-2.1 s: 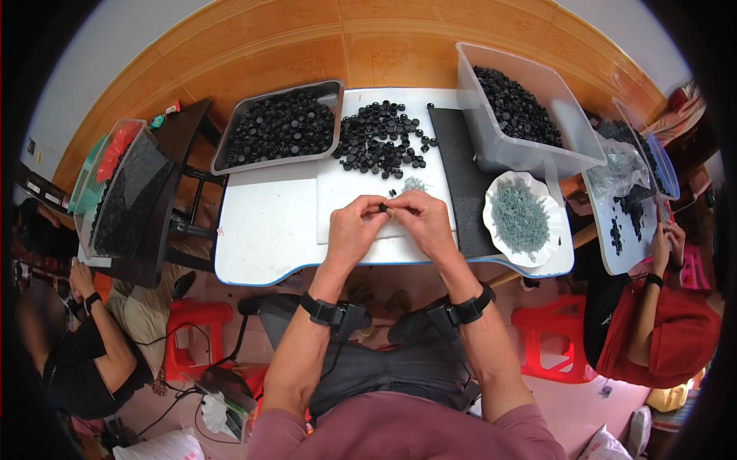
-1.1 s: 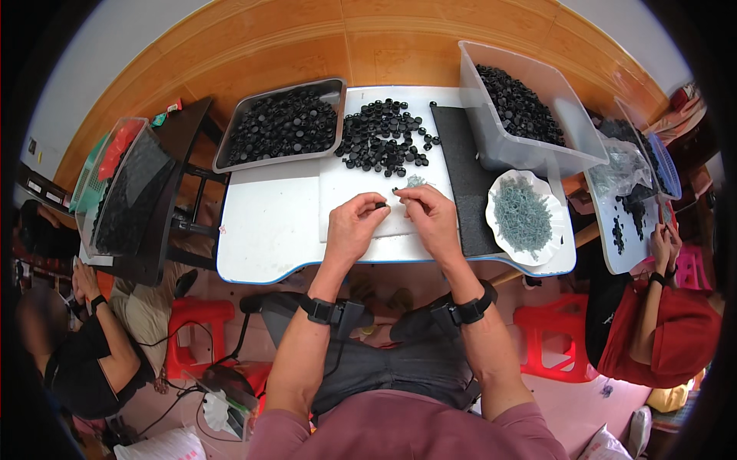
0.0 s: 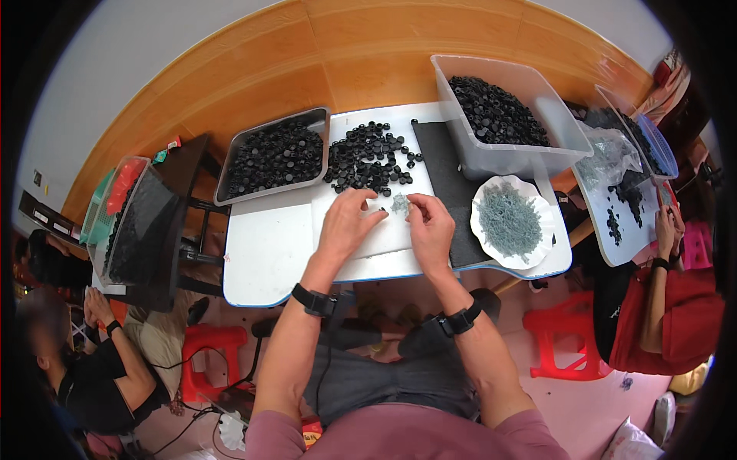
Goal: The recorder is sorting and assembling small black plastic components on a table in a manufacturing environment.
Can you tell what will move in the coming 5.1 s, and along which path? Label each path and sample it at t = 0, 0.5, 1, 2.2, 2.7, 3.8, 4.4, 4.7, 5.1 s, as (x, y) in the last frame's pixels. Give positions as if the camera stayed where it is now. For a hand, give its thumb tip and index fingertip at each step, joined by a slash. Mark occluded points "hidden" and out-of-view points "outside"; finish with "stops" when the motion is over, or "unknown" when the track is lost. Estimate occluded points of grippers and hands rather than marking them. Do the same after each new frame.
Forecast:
left hand: (380, 212)/(373, 200) (372, 219)/(368, 209) (373, 216)/(369, 206) (377, 219)/(373, 209) (375, 221)/(373, 209) (376, 222)/(374, 211) stops
right hand: (415, 206)/(411, 198) (421, 206)/(417, 199) (417, 210)/(411, 209) (391, 212)/(389, 199) (388, 216)/(388, 206) (385, 218)/(385, 216) (388, 216)/(386, 211) (386, 220)/(382, 212) (385, 221)/(382, 212)

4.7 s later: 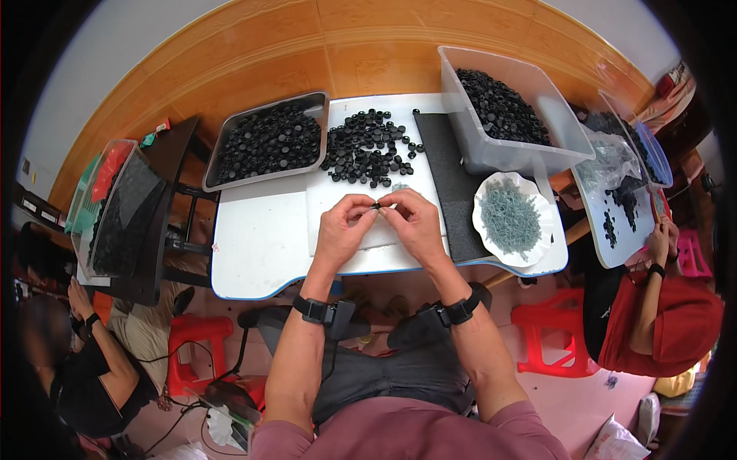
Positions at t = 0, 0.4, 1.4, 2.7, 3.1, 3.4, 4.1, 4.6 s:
small black plastic part: (377, 206) (377, 207) (388, 197) (376, 211) stops
round black plastic cap: hidden hidden (356, 200) (370, 210) stops
left hand: (374, 211)/(370, 203) (371, 211)/(369, 206) (358, 205)/(349, 194) (375, 216)/(369, 201) stops

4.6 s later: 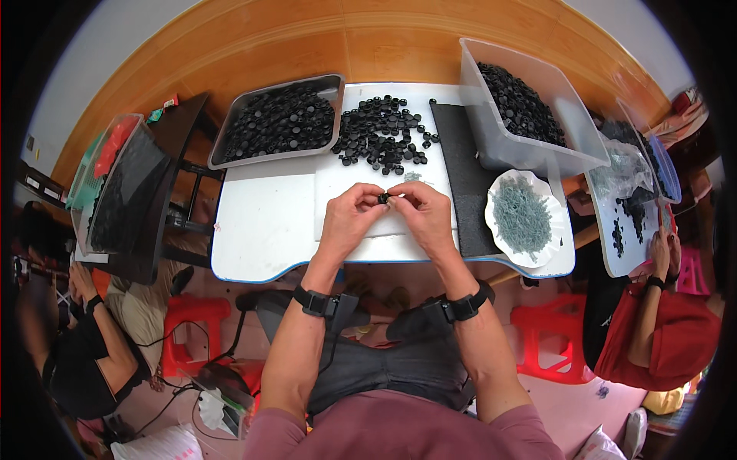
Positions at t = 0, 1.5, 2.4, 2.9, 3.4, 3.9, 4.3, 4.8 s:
round black plastic cap: (382, 198) (378, 200) (379, 198) (367, 192) hidden hidden hidden hidden
small black plastic part: hidden hidden hidden hidden hidden (366, 169) (370, 183) (382, 193)
left hand: (385, 206)/(381, 194) (381, 206)/(382, 191) (384, 206)/(381, 197) (371, 195)/(367, 185) (361, 168)/(360, 159) (375, 175)/(372, 164) (373, 191)/(369, 181) (385, 200)/(383, 186)
right hand: (392, 200)/(389, 192) (392, 205)/(383, 194) (420, 186)/(422, 170) (429, 184)/(429, 172) (425, 181)/(426, 173) (424, 183)/(425, 178) (413, 197)/(417, 194) (400, 201)/(405, 197)

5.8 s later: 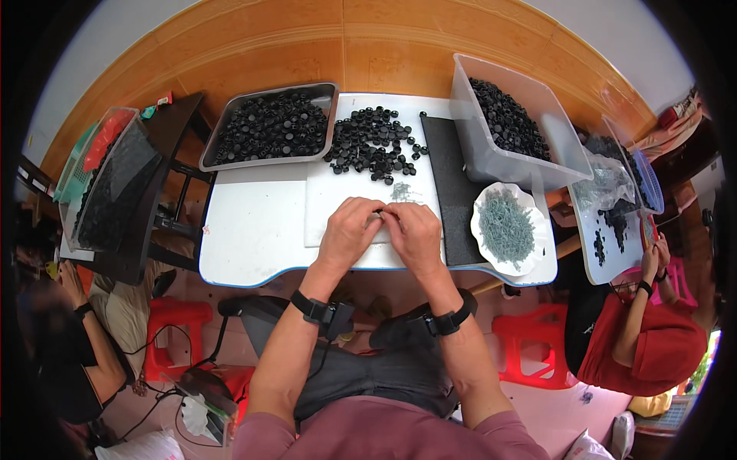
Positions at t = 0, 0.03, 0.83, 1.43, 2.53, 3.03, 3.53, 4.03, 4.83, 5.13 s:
small black plastic part: (377, 214) (376, 214) (382, 208) (384, 213) (382, 208) (383, 210) (391, 204) (386, 204) (380, 208) (380, 209)
round black plastic cap: hidden hidden hidden hidden hidden hidden hidden (359, 202) (372, 208) (374, 209)
left hand: (376, 218)/(380, 206) (376, 218)/(380, 205) (377, 214)/(378, 204) (376, 212)/(379, 206) (376, 213)/(377, 208) (376, 214)/(377, 209) (335, 181)/(328, 168) (358, 207)/(353, 197) (372, 217)/(368, 203) (373, 217)/(369, 203)

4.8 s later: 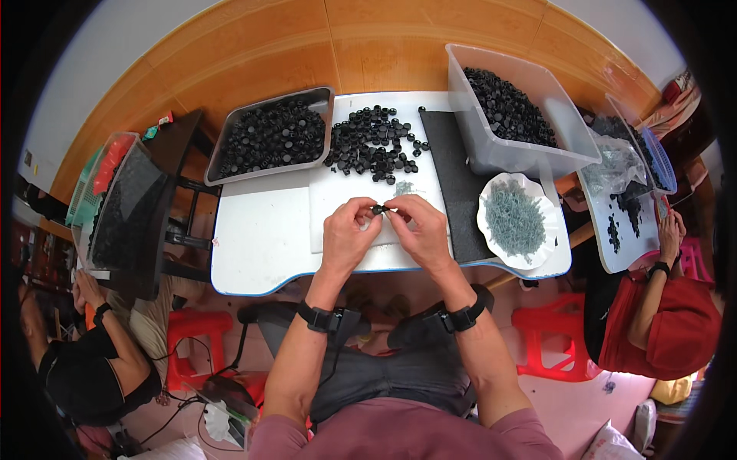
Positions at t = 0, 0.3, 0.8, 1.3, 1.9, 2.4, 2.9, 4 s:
right hand: (393, 213)/(390, 204) (391, 215)/(388, 205) (392, 215)/(388, 206) (393, 212)/(391, 205) (395, 211)/(391, 204) (395, 212)/(390, 207) (389, 215)/(384, 201) (412, 198)/(415, 179)

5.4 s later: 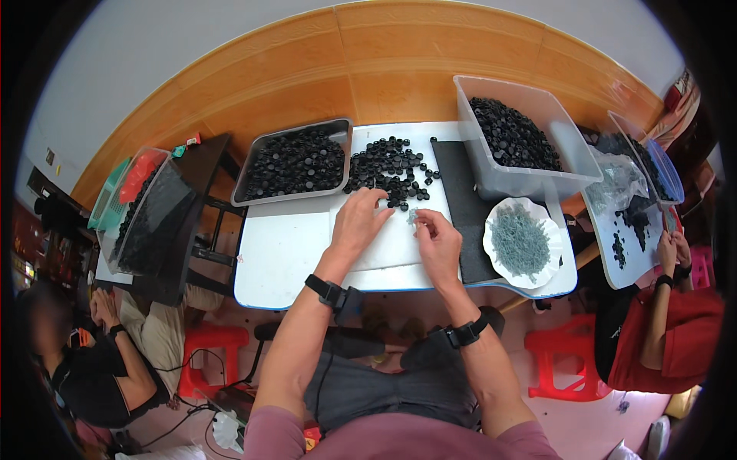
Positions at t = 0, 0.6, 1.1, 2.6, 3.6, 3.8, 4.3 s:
small black plastic part: hidden (373, 219) (380, 227) (384, 229) (381, 230) (382, 225) (386, 226)
thin grey pin: hidden (428, 220) (440, 220) (390, 231) stops
left hand: (388, 211)/(384, 199) (378, 225)/(376, 217) (382, 234)/(383, 221) stops
right hand: (421, 225)/(418, 212) (431, 224)/(427, 214) (447, 221)/(445, 215) (393, 229)/(394, 224) stops

